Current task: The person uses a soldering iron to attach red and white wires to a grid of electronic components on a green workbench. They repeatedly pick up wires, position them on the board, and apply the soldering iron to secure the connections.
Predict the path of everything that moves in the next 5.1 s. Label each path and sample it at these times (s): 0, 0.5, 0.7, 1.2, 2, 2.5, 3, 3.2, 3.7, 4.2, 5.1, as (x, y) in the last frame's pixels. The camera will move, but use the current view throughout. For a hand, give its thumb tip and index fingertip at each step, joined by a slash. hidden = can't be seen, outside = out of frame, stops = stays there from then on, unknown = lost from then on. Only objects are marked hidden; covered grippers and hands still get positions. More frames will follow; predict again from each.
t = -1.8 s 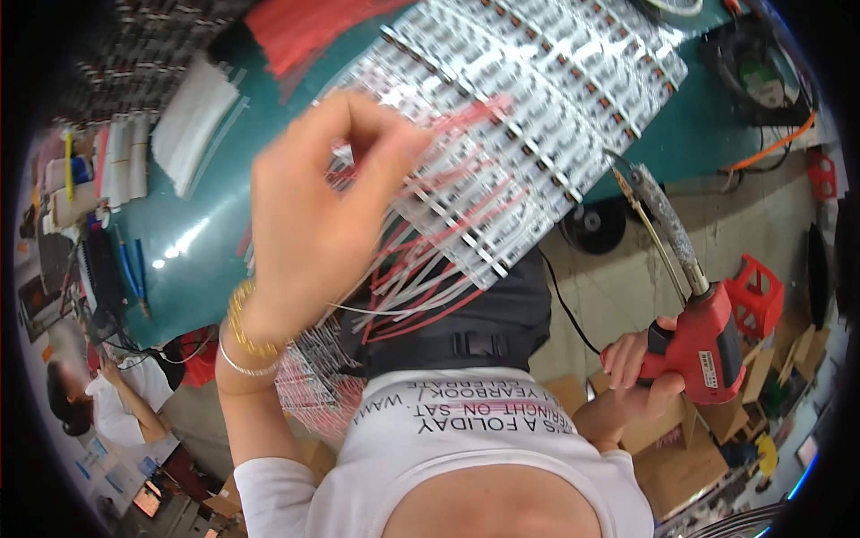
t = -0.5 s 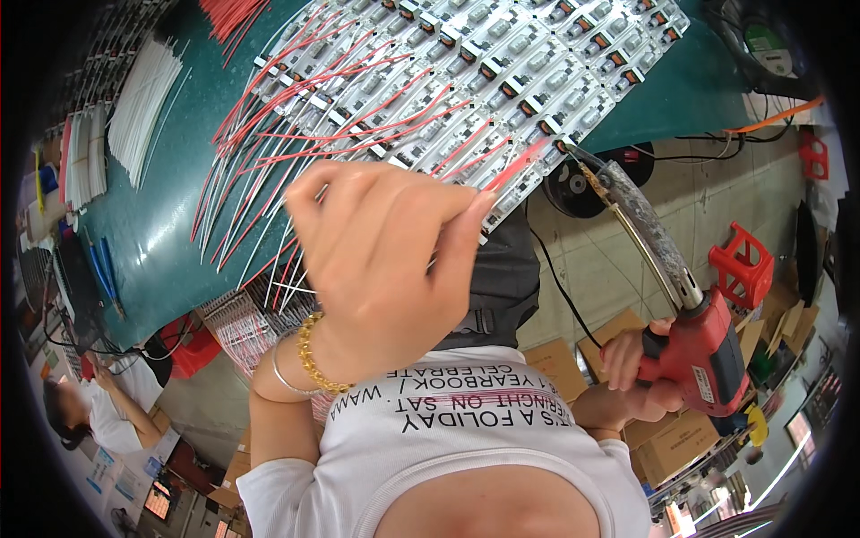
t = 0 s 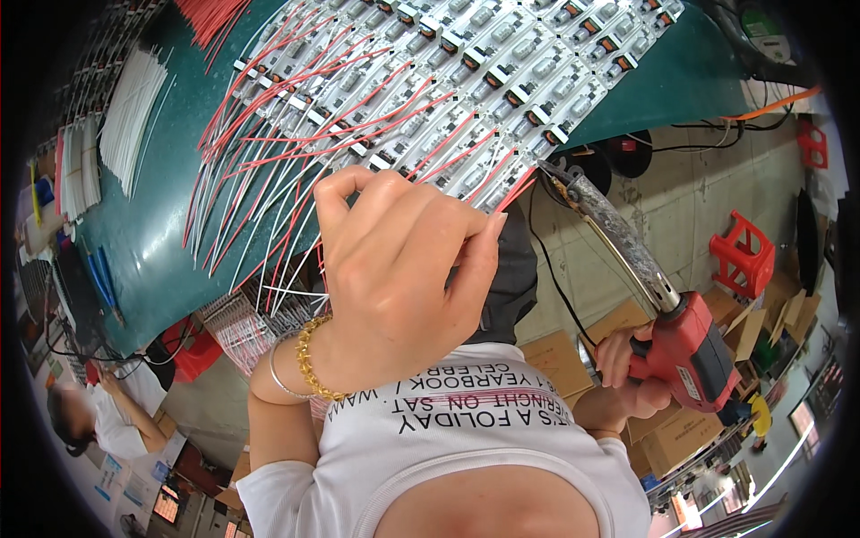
red soldering gun: (677, 320) (681, 324) (681, 324) (726, 270) (785, 201) (550, 49) (539, 50) (561, 47) (585, 77) (565, 88) (657, 113)
small bunch of red wires: (503, 204) (499, 204) (499, 203) (330, 111) (249, 71) (274, 47) (272, 48) (273, 47) (281, 53) (283, 55) hidden
left hand: (475, 218)/(475, 236) (477, 218)/(477, 235) (477, 219)/(477, 234) (306, 138)/(285, 129) (247, 86)/(228, 95) (266, 64)/(250, 71) (262, 65)/(246, 71) (263, 65)/(246, 72) (268, 70)/(250, 73) (274, 73)/(254, 75) outside
right hand: (659, 425)/(643, 333) (659, 424)/(643, 323) (662, 421)/(646, 316) (703, 373)/(679, 253) (659, 288)/(668, 167) (567, 187)/(536, 122) (532, 197)/(530, 126) (560, 198)/(538, 115) (591, 243)/(546, 134) (553, 235)/(538, 156) (664, 272)/(590, 143)

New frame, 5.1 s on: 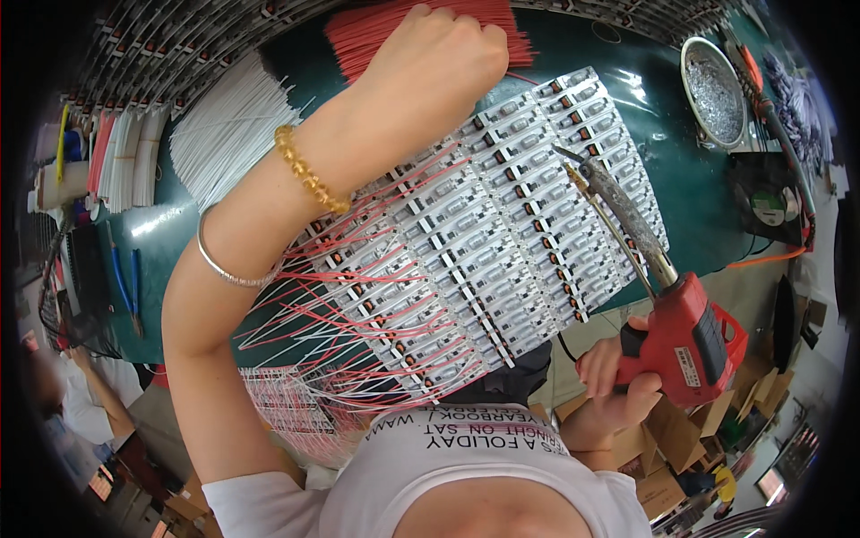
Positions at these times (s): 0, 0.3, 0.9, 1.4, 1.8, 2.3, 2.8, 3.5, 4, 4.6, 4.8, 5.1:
red soldering gun: (675, 303) (681, 304) (650, 311) (627, 300) (644, 304) (655, 325) (628, 325) (657, 339) (631, 335) (653, 351) (657, 365) (645, 359)
small bunch of red wires: hidden (464, 41) (441, 191) (441, 194) (442, 192) (450, 195) (453, 195) (475, 215) (470, 222) (470, 217) (478, 221) (480, 235)
left hand: (466, 66)/(466, 52) (456, 43)/(444, 42) (429, 209)/(411, 211) (432, 210)/(411, 216) (432, 209)/(411, 212) (448, 212)/(430, 209) (452, 209)/(434, 209) (450, 223)/(438, 219) (454, 233)/(443, 233) (449, 223)/(440, 219) (451, 230)/(443, 226) (470, 240)/(461, 249)
right hand: (659, 388)/(631, 305) (660, 383)/(636, 307) (633, 407)/(606, 312) (610, 390)/(589, 318) (621, 394)/(605, 310) (632, 416)/(611, 325) (599, 405)/(598, 341) (628, 429)/(613, 333) (598, 419)/(595, 350) (611, 437)/(616, 341) (620, 454)/(626, 349) (602, 437)/(609, 357)

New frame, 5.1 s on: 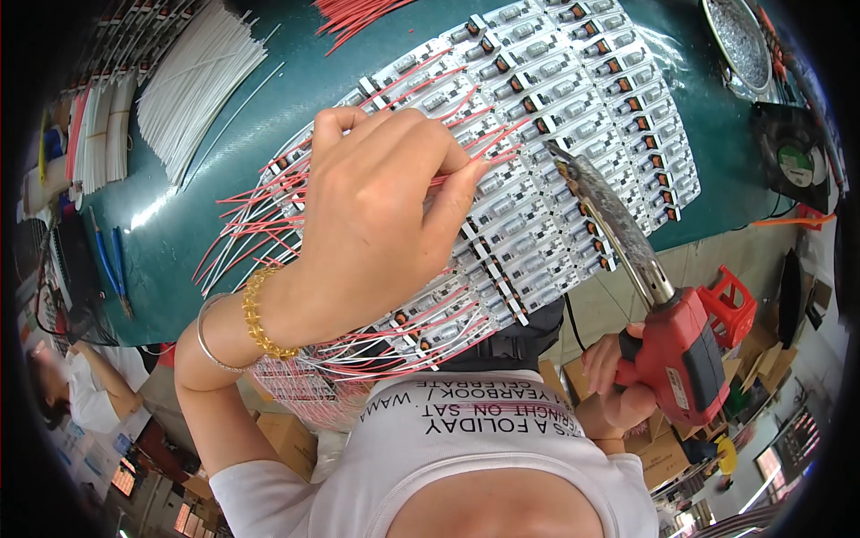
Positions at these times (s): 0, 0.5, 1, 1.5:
red soldering gun: (671, 319) (663, 317) (653, 314) (661, 314)

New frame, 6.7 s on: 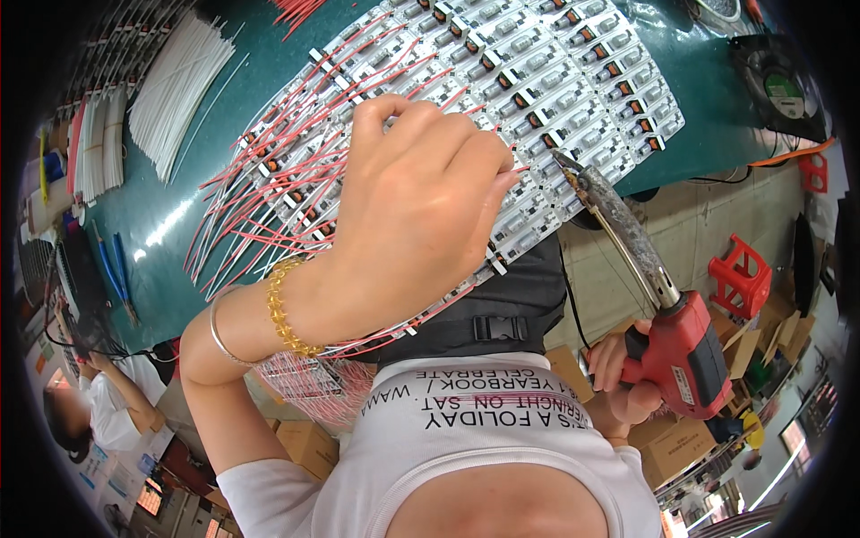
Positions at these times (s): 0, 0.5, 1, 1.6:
red soldering gun: hidden hidden (668, 315) (692, 286)
left hand: (497, 176)/(498, 173) (494, 173)/(498, 172) (491, 171)/(496, 174) outside

